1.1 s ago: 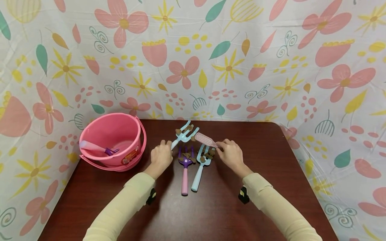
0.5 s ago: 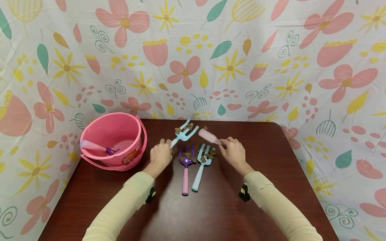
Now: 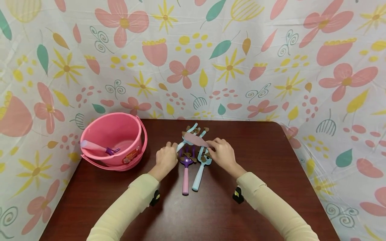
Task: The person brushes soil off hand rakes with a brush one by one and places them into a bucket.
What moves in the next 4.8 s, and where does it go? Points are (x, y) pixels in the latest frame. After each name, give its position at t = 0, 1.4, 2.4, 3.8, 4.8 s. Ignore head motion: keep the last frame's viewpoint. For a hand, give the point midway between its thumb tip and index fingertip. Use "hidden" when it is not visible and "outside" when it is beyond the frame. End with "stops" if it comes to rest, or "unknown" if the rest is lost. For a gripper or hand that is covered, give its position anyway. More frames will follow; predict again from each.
light blue hand rake: (184, 143) (189, 146) (191, 148) (187, 145) (182, 140)
pink brush: (199, 141) (202, 135) (207, 131) (203, 135) (206, 140)
right hand: (213, 145) (216, 140) (220, 135) (216, 141) (220, 146)

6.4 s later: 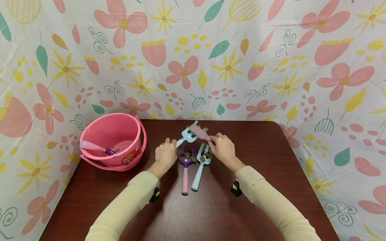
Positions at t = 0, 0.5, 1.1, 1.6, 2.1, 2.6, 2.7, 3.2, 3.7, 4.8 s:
pink brush: (203, 135) (204, 136) (210, 140) (203, 135) (202, 135) (205, 138) stops
right hand: (215, 140) (217, 141) (223, 145) (216, 140) (215, 140) (218, 143) (218, 143) (220, 145) (220, 143) (219, 142)

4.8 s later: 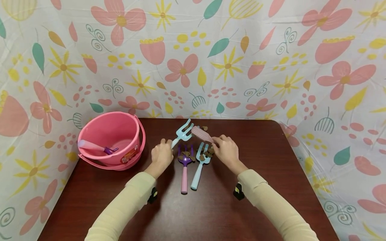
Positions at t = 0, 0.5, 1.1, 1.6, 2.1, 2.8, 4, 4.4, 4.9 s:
light blue hand rake: (179, 137) (178, 136) (178, 138) (178, 139) (182, 139) (187, 142) (190, 145) stops
pink brush: (206, 137) (211, 137) (212, 138) (212, 138) (208, 135) (197, 136) (203, 134) stops
left hand: (177, 148) (176, 147) (178, 147) (182, 148) (188, 148) (194, 149) (196, 153) stops
right hand: (219, 141) (224, 142) (227, 142) (226, 143) (222, 140) (211, 141) (216, 138) (217, 137) (218, 135)

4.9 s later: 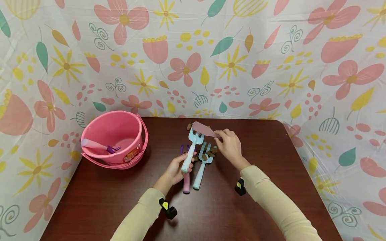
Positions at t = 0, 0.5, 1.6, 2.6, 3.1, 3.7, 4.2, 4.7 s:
light blue hand rake: (193, 146) (192, 148) (191, 148) (191, 149) (192, 150) (191, 148) (187, 145) (184, 143)
pink brush: (207, 131) (212, 129) (204, 131) (205, 135) (209, 132) (213, 132) (215, 135) (216, 135)
left hand: (198, 154) (198, 156) (196, 156) (196, 156) (197, 158) (195, 157) (191, 154) (187, 154)
right hand: (221, 135) (226, 133) (218, 136) (218, 140) (222, 137) (227, 138) (229, 140) (230, 141)

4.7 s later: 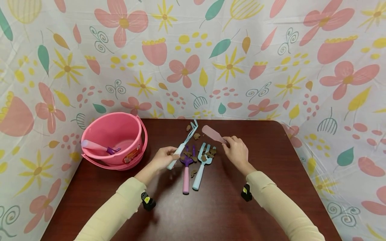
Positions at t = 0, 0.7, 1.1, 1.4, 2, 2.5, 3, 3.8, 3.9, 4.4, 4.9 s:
light blue hand rake: (183, 144) (181, 144) (179, 144) (174, 143) (157, 139) (144, 135) (128, 131) (109, 132) (108, 133) (110, 135) (110, 137)
pink brush: (215, 136) (215, 136) (215, 137) (214, 138) (213, 140) (214, 142) (215, 143) stops
left hand: (186, 154) (177, 150) (173, 149) (169, 147) (153, 143) (138, 140) (121, 137) (103, 138) stops
right hand: (229, 141) (229, 142) (229, 142) (228, 144) (227, 144) (229, 147) (229, 148) stops

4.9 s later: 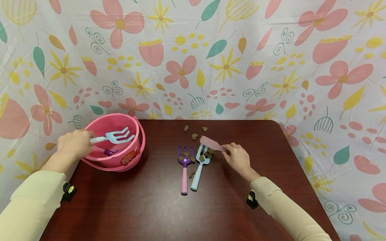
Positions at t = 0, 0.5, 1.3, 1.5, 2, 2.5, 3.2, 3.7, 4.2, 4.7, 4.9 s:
light blue hand rake: (106, 138) (108, 141) (106, 147) (104, 150) stops
left hand: (100, 142) (103, 143) (108, 144) (106, 143) (110, 139) (121, 135) (144, 135) (159, 142) (169, 152) (179, 163) (183, 167)

